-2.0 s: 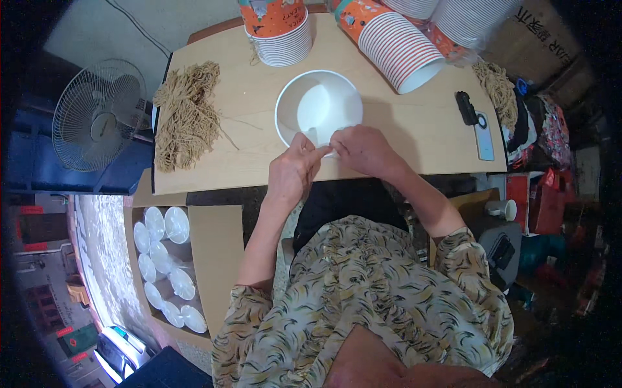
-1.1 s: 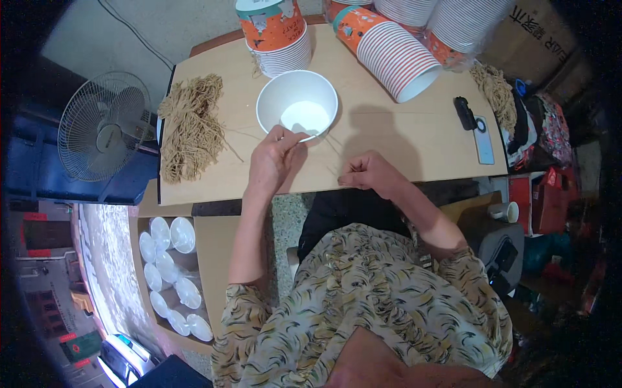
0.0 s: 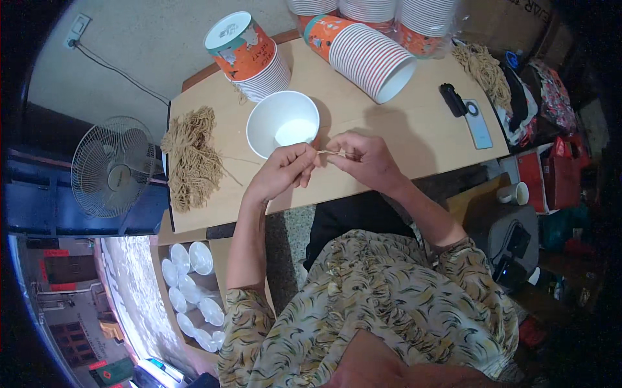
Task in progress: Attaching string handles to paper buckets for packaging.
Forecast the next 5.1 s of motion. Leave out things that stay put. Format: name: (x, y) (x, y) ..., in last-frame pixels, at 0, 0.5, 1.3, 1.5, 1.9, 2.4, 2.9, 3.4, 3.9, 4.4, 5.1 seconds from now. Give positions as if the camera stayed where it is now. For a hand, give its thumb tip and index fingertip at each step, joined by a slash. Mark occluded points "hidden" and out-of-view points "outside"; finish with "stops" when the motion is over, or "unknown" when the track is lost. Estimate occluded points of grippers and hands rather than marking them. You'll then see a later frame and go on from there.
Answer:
tan twine string: (325, 152) (320, 151) (305, 156) (307, 161) (304, 156) (305, 158) (306, 159) (311, 160) (316, 165) (311, 169) (313, 170)
left hand: (313, 150)/(317, 167) (312, 154)/(320, 160) (302, 165)/(301, 156) (301, 165)/(299, 156) (294, 161)/(297, 161) (300, 162)/(301, 162) (301, 164)/(303, 159) (307, 166)/(309, 161) (308, 169)/(311, 165) (308, 172)/(307, 169) (307, 174)/(304, 171)
right hand: (336, 158)/(333, 148) (333, 148)/(331, 145) (310, 154)/(309, 156) (310, 157)/(311, 160) (317, 149)/(313, 149) (311, 165)/(310, 158) (315, 163)/(315, 160) (316, 159)/(315, 162) (321, 147)/(318, 153) (314, 171)/(313, 167) (320, 165)/(317, 165)

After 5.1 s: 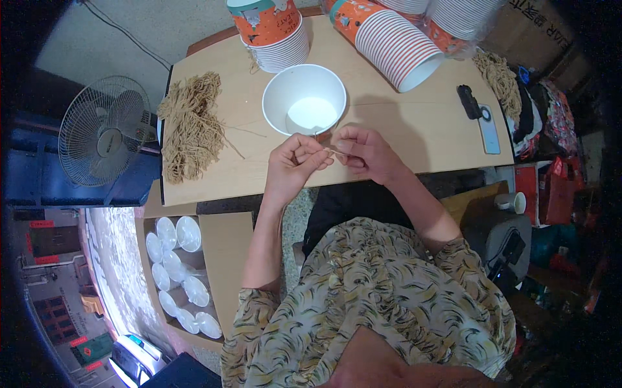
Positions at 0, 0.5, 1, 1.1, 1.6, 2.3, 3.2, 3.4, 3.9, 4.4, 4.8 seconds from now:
tan twine string: (330, 149) (328, 150) (330, 149) (326, 148) (331, 149) (331, 150) (329, 149) (330, 149) (332, 146) (335, 143) (341, 134)
left hand: (324, 153)/(321, 149) (324, 153)/(323, 149) (323, 151)/(322, 149) (324, 152)/(323, 150) (324, 151)/(322, 151) (324, 153)/(325, 149) (324, 151)/(325, 149) (325, 151)/(326, 148) (325, 149)/(327, 146) (328, 150)/(332, 142) (333, 144)/(335, 135)
right hand: (339, 145)/(335, 145) (331, 152)/(330, 150) (337, 142)/(336, 151) (333, 146)/(332, 151) (339, 143)/(337, 151) (334, 143)/(337, 150) (334, 143)/(332, 150) (336, 142)/(334, 149) (338, 137)/(334, 139) (344, 126)/(338, 131) (342, 127)/(341, 129)

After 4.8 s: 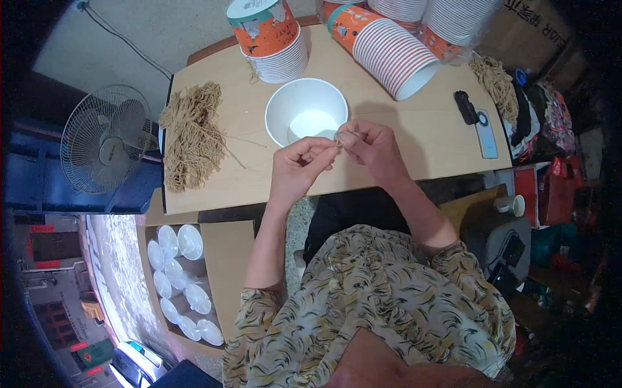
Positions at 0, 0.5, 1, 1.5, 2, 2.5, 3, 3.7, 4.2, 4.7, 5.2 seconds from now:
orange paper bucket with white interior: (307, 113) (307, 113) (312, 116) (282, 109) (282, 109) (282, 109) (282, 109) (259, 101) (268, 110) (296, 149) (295, 150)
tan twine string: (339, 144) (356, 154) (373, 145) (345, 125) (326, 148) (333, 170) (330, 165) (253, 61) (271, 102) (314, 129) (310, 136)
left hand: (332, 153)/(333, 145) (332, 159)/(330, 154) (311, 155)/(306, 139) (344, 152)/(344, 135) (330, 190)/(333, 186) (327, 190)/(328, 185) (320, 186)/(318, 183) (273, 135)/(265, 136) (261, 151)/(262, 141) (288, 194)/(290, 181) (288, 195)/(290, 183)
right hand: (339, 137)/(339, 139) (378, 157)/(382, 160) (420, 141)/(414, 145) (375, 132)/(366, 135) (368, 142)/(363, 135) (341, 184)/(339, 179) (341, 182)/(340, 181) (277, 57)/(280, 49) (285, 105)/(285, 102) (308, 165)/(312, 164) (305, 172)/(309, 171)

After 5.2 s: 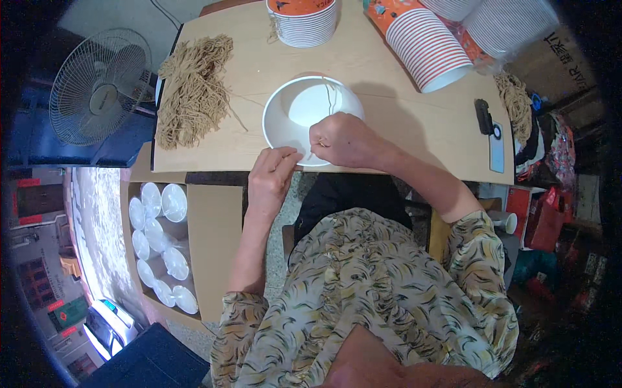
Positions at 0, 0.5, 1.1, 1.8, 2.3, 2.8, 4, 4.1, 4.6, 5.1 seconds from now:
orange paper bucket with white interior: (312, 119) (312, 117) (310, 107) (294, 93) (298, 95) (310, 94) stops
tan twine string: (329, 108) (331, 107) (324, 103) (294, 96) (310, 98) (320, 97) (333, 80) (330, 76) (336, 83) (341, 80)
left hand: (293, 167)/(299, 154) (294, 166)/(300, 153) (300, 161)/(308, 150) (302, 143)/(308, 130) (307, 143)/(309, 136) (316, 140)/(317, 132) (312, 128)/(313, 118) (312, 129)/(313, 119) (314, 132)/(323, 133) (317, 132)/(322, 132)
right hand: (317, 145)/(321, 145) (318, 143)/(324, 144) (316, 143)/(318, 143) (310, 142)/(303, 144) (327, 145)/(328, 141) (327, 137)/(333, 135) (329, 110)/(336, 114) (330, 107)/(338, 113) (337, 117)/(346, 118) (329, 112)/(331, 115)

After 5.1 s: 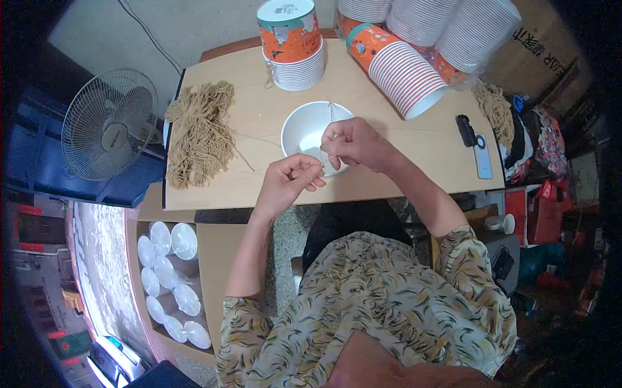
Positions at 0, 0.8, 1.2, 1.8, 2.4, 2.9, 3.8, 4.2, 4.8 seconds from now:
tan twine string: (332, 120) (332, 127) (333, 122) (334, 131) (338, 129) (340, 124) (344, 125) stops
right hand: (325, 149)/(327, 152) (322, 155)/(326, 159) (325, 149)/(324, 151) (327, 164)/(329, 160) (327, 161)/(329, 163) (328, 149)/(325, 151) (330, 160)/(330, 161) stops

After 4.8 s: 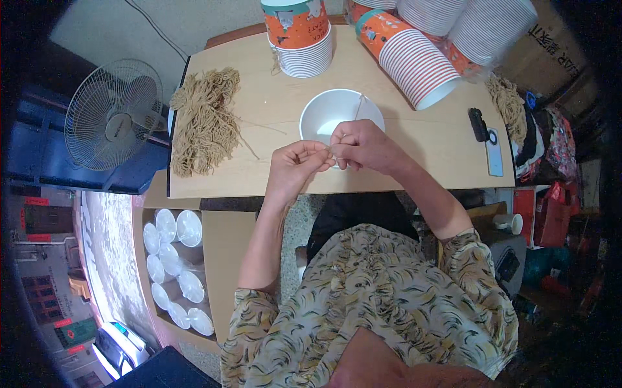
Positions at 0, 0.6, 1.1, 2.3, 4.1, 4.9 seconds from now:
tan twine string: (358, 114) (359, 113) (361, 114) (359, 116) (365, 114) (366, 126)
left hand: (325, 153)/(328, 149) (327, 155)/(328, 149) (327, 154)/(328, 150) (327, 153)/(324, 151) (328, 147)/(332, 136) (339, 167)/(340, 160)
right hand: (336, 152)/(336, 152) (338, 152)/(338, 152) (337, 150)/(337, 153) (335, 150)/(334, 150) (337, 128)/(340, 128) (383, 98)/(383, 101)

